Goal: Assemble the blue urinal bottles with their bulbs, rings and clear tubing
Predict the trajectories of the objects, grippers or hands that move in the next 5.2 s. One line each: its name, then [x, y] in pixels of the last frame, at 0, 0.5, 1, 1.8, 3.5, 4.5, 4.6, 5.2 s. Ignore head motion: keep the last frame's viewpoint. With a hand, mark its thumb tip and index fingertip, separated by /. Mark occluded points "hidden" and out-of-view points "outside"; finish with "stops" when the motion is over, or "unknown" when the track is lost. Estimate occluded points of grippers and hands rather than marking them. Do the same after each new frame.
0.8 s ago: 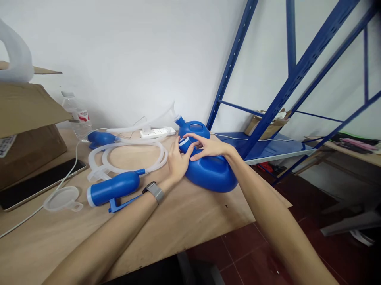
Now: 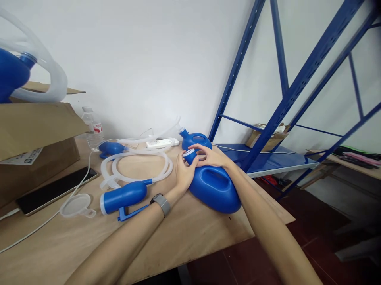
blue urinal bottle with white rim: [214, 188] [214, 188] [216, 187] [200, 184] [203, 178] stops
blue receiver cup with handle: [125, 197] [125, 197] [125, 197] [125, 197] [151, 176] [144, 169] [143, 169] [142, 183]
translucent round lid with loop: [76, 205] [76, 205] [76, 205] [86, 203] [147, 153] [140, 151] [139, 155] [140, 170]
left hand: [197, 157]/[187, 151] [196, 156]/[188, 151] [199, 168]/[190, 156] [82, 211]/[96, 199] [153, 159]/[156, 144] [150, 159]/[153, 147] [151, 160]/[153, 149] [155, 181]/[163, 166]
right hand: [195, 166]/[189, 148] [194, 166]/[188, 152] [194, 167]/[186, 151] [176, 175]/[176, 154] [169, 164]/[152, 161] [163, 158]/[149, 156] [162, 159]/[150, 157] [159, 163]/[151, 155]

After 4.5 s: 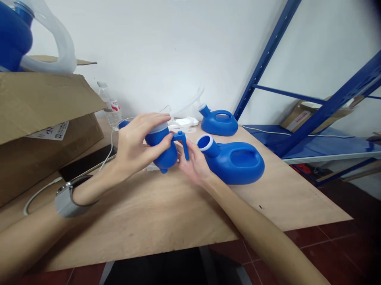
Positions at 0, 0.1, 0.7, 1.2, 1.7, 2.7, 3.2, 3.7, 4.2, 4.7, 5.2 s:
blue receiver cup with handle: [163, 149] [162, 149] [162, 164] [161, 168] [164, 169] [167, 167] [166, 169] [164, 170] [161, 172] stops
translucent round lid with loop: [158, 127] [157, 132] [159, 149] [156, 151] [159, 156] [160, 160] [160, 158] [158, 158] hidden hidden hidden
left hand: [171, 138]/[173, 122] [171, 138]/[173, 125] [178, 163]/[187, 145] [173, 158]/[182, 151] [176, 166]/[183, 152] [168, 156]/[179, 158] [170, 156]/[174, 158] [167, 156]/[172, 162] [167, 154]/[169, 161] [168, 157]/[175, 165] [165, 153]/[169, 162]
right hand: [184, 137]/[167, 135] [183, 137]/[168, 136] [180, 142]/[170, 134] [185, 144]/[168, 138] [183, 139]/[169, 139] [181, 143]/[171, 138] [181, 144]/[169, 140] [179, 142]/[168, 140] [174, 147]/[167, 143] stops

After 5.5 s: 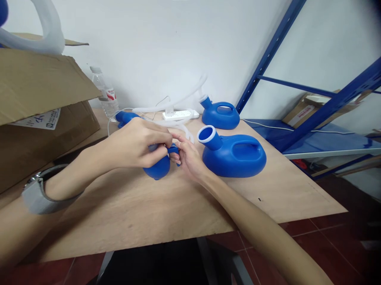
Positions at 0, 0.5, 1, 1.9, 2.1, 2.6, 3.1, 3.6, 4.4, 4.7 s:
blue receiver cup with handle: [157, 163] [157, 164] [161, 162] [159, 165] [158, 165] [155, 159] [127, 134] [99, 135] [120, 147] [117, 149]
coiled clear tubing with cap: [171, 128] [171, 128] [171, 128] [171, 128] [171, 128] [171, 128] [171, 128] [159, 136] [165, 137] [165, 140]
left hand: [163, 144]/[166, 152] [164, 147]/[164, 156] [166, 144]/[170, 150] [166, 145]/[168, 153] [166, 145]/[166, 154] [160, 139]/[164, 146] [123, 108]/[128, 111] [78, 114]/[83, 111] [100, 129]/[104, 128] [99, 130]/[103, 130]
right hand: [174, 142]/[163, 135] [168, 155]/[159, 138] [174, 140]/[162, 137] [175, 144]/[161, 142] [174, 145]/[162, 144] [170, 140]/[162, 132] [155, 160]/[158, 138] [137, 158]/[140, 139] [156, 154]/[156, 136] [189, 167]/[181, 152]

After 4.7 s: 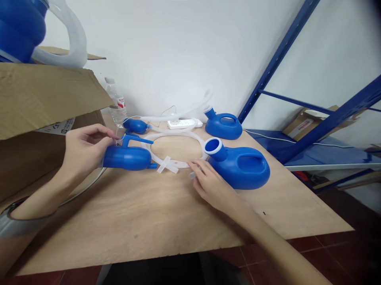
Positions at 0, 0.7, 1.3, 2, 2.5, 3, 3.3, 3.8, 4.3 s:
blue receiver cup with handle: [127, 158] [133, 165] [137, 167] [139, 164] [140, 162] [145, 162] [146, 168] [145, 179] [148, 165]
translucent round lid with loop: hidden hidden hidden [113, 167] [114, 161] [120, 157] [120, 163] [115, 180] [120, 165]
left hand: [113, 139]/[115, 139] [116, 144]/[118, 147] [124, 148]/[126, 152] [137, 140]/[137, 147] [132, 139]/[136, 140] [145, 170]/[142, 138] [151, 175]/[141, 146] [151, 185]/[134, 153] [150, 163]/[138, 144]
right hand: [195, 177]/[186, 162] [174, 172]/[170, 167] [175, 178]/[167, 171] [180, 172]/[175, 167] [177, 175]/[174, 170] [173, 183]/[176, 174] [174, 181]/[180, 178] [178, 180]/[177, 176] [179, 171]/[178, 171]

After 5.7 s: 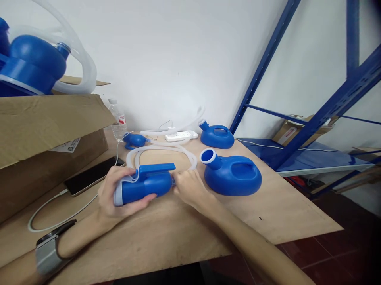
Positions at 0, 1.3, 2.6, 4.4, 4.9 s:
blue receiver cup with handle: [146, 185] [134, 170] [137, 171] hidden [156, 200]
translucent round lid with loop: [118, 193] [103, 174] [108, 176] hidden hidden
coiled clear tubing with cap: [162, 158] [170, 157] [167, 155] [160, 159] [170, 159]
left hand: [153, 188]/[135, 169] [130, 168]/[120, 156] [135, 170]/[126, 158] unknown
right hand: [177, 183]/[175, 181] [187, 172]/[188, 161] [166, 173]/[166, 166] [159, 176]/[161, 173] [162, 180]/[162, 180]

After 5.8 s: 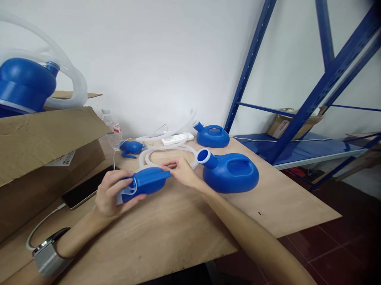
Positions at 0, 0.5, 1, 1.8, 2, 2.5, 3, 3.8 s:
blue receiver cup with handle: [144, 183] [142, 181] [153, 198] [129, 190] [134, 191] stops
coiled clear tubing with cap: [168, 158] [169, 159] [169, 162] [160, 161] [165, 159] [184, 163] [181, 166] [179, 166]
left hand: [145, 190]/[131, 184] [140, 184]/[130, 171] [143, 211]/[144, 205] [124, 201]/[130, 177] [147, 173]/[143, 139] [202, 161]/[199, 136] [197, 164]/[197, 142] [192, 155]/[191, 152]
right hand: [157, 169]/[156, 168] [161, 171]/[161, 175] [160, 180]/[155, 175] [156, 167]/[154, 151] [169, 161]/[164, 142] [204, 152]/[195, 137] [219, 168]/[216, 153] [216, 166]/[215, 154]

